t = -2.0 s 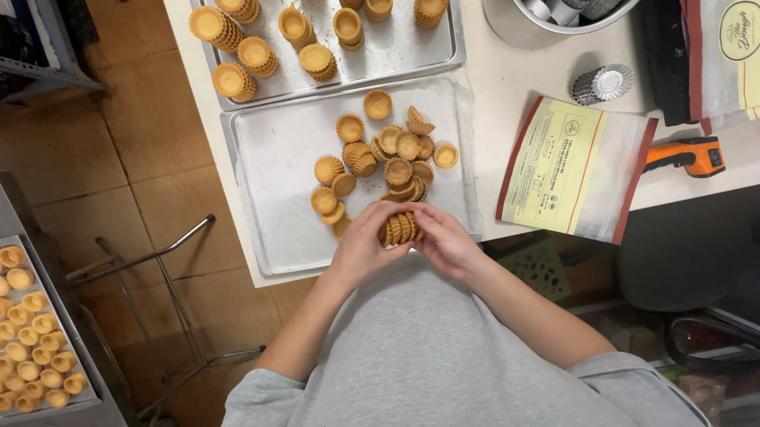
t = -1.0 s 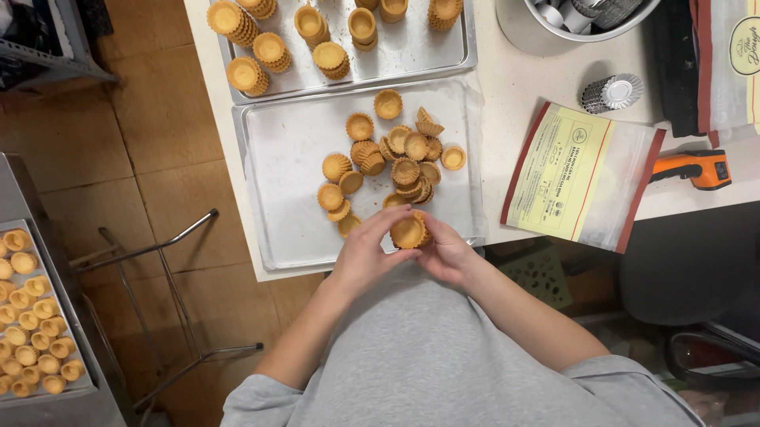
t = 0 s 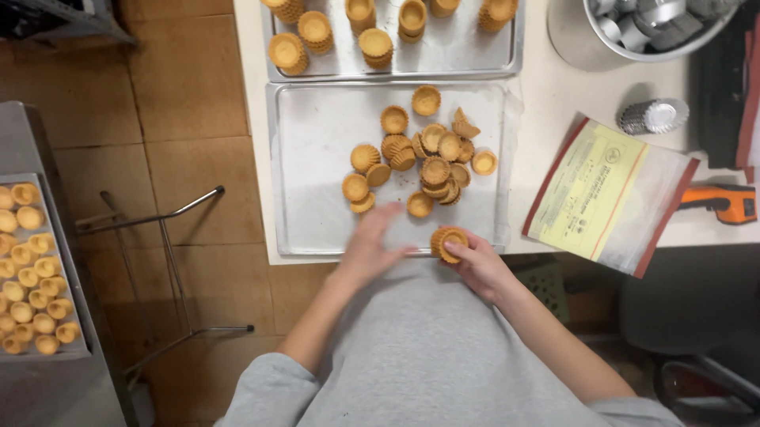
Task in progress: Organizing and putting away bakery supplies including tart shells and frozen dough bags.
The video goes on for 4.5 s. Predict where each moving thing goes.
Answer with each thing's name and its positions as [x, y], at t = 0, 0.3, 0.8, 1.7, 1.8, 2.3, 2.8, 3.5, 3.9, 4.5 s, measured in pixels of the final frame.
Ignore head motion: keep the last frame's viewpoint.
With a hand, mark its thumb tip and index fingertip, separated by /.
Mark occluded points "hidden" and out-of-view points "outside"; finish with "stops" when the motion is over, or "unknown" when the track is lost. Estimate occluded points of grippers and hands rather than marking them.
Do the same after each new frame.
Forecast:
stack of tart shells: [450, 244] [445, 242] [430, 242] [437, 242] [435, 243] [409, 245] [407, 250] [478, 280] [452, 264] [396, 260]
single tart shell: [363, 203] [366, 204] [425, 237] hidden hidden hidden hidden hidden hidden hidden
single tart shell: [372, 224] [372, 224] [372, 224] [372, 224] [370, 226] [405, 248] hidden hidden hidden hidden
left hand: [411, 250]/[401, 208] [366, 219]/[364, 204] [420, 257]/[423, 245] [378, 242]/[366, 211] [376, 241]/[367, 211] [410, 268]/[405, 229] [407, 270]/[402, 229] [426, 256]/[422, 237] [443, 273]/[429, 237] [388, 258]/[386, 239]
right hand: [447, 243]/[438, 231] [447, 237]/[441, 222] [429, 231]/[419, 220] [438, 238]/[427, 224] [435, 240]/[426, 223] [418, 237]/[405, 222] [407, 243]/[399, 224] [466, 274]/[458, 253] [437, 261]/[429, 237] [395, 257]/[386, 237]

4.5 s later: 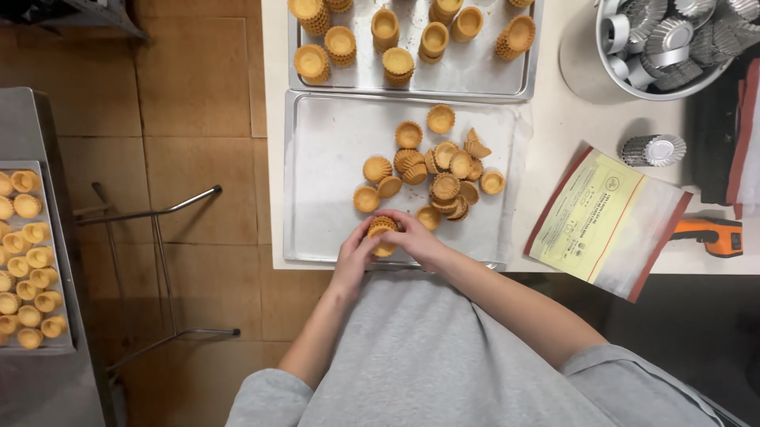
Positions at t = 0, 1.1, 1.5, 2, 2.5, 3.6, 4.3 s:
stack of tart shells: [382, 235] [430, 192] stops
stack of browned tart shells: [455, 206] [460, 211] [468, 213] [511, 205] [544, 201] [563, 198] [573, 208]
left hand: [376, 237]/[374, 218] [366, 250]/[351, 230] [449, 228]/[450, 209] [436, 201]/[437, 195] [492, 228]/[503, 212] [525, 219]/[522, 177] [529, 234]/[529, 194]
right hand: [383, 236]/[374, 216] [457, 214]/[469, 209] [464, 211]/[461, 207] [487, 204]/[477, 197] [507, 194]/[479, 187] [524, 187]/[496, 187] [520, 194]/[487, 195]

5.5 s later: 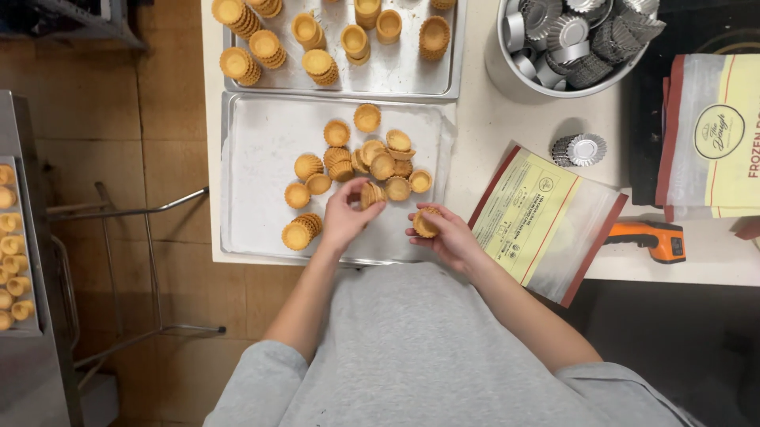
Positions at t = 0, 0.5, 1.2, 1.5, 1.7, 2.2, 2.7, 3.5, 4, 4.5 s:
stack of browned tart shells: [425, 223] [407, 219] [413, 226] [424, 246] [431, 272] [447, 280] [447, 251] [443, 242] [438, 240] [444, 237]
few nested tart shells: [372, 196] [401, 217] hidden hidden hidden hidden hidden hidden hidden hidden
pale tart shell: [398, 189] [398, 189] [398, 189] [398, 189] [398, 189] [398, 189] [398, 205] [399, 208] [440, 240] hidden
left hand: [383, 206]/[370, 182] [418, 232]/[409, 197] [426, 249]/[416, 201] [428, 267]/[426, 223] [431, 293]/[435, 254] [401, 226]/[390, 192] [400, 219]/[398, 188] [409, 224]/[394, 197] [442, 261]/[438, 219] [405, 198]/[399, 177]
right hand: [426, 211]/[416, 205] [423, 203]/[407, 197] [433, 208]/[412, 200] [436, 239]/[415, 228] [436, 269]/[423, 253] [447, 281]/[445, 258] [444, 250]/[439, 233] [445, 241]/[436, 223] [452, 223]/[433, 218] [448, 240]/[438, 218]

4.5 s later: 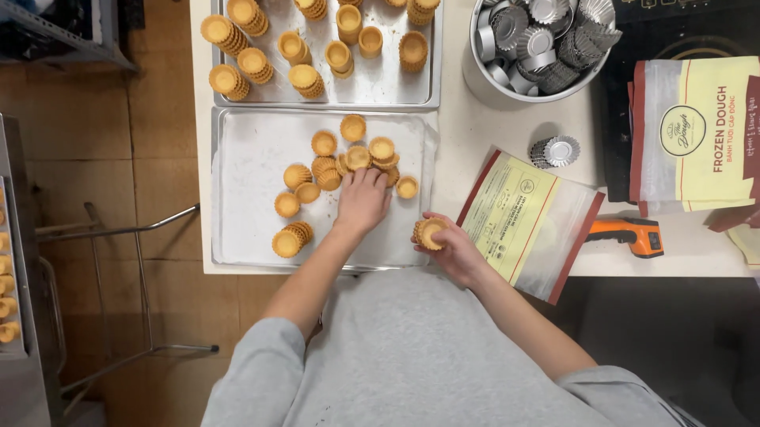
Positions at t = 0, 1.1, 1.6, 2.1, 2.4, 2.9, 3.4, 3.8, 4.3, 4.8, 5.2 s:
stack of browned tart shells: [430, 234] [429, 236] [421, 233] [423, 236] [429, 238] [462, 263] [603, 309] [650, 274] [638, 248] [619, 217] [550, 231]
few nested tart shells: [382, 152] [398, 207] [419, 230] hidden hidden hidden hidden hidden hidden hidden hidden
yellow and red zip bag: [528, 224] [528, 224] [528, 224] [528, 224] [528, 224] [528, 224] [528, 224] [529, 210] [508, 195] [522, 192] [515, 185]
left hand: [391, 197]/[386, 178] [397, 204]/[399, 189] [421, 231]/[420, 215] [418, 230]/[414, 216] [422, 226]/[421, 220] [463, 251]/[459, 244] [599, 267]/[582, 247] [574, 245]/[571, 222] [553, 226]/[558, 207] [546, 215]/[546, 195] [554, 218]/[559, 199]
right hand: [434, 236]/[423, 215] [432, 238]/[421, 219] [429, 229]/[414, 210] [437, 228]/[418, 215] [446, 240]/[423, 216] [463, 263]/[453, 236] [622, 316]/[602, 282] [662, 275]/[637, 248] [660, 253]/[624, 223] [635, 223]/[600, 193] [547, 241]/[530, 212]

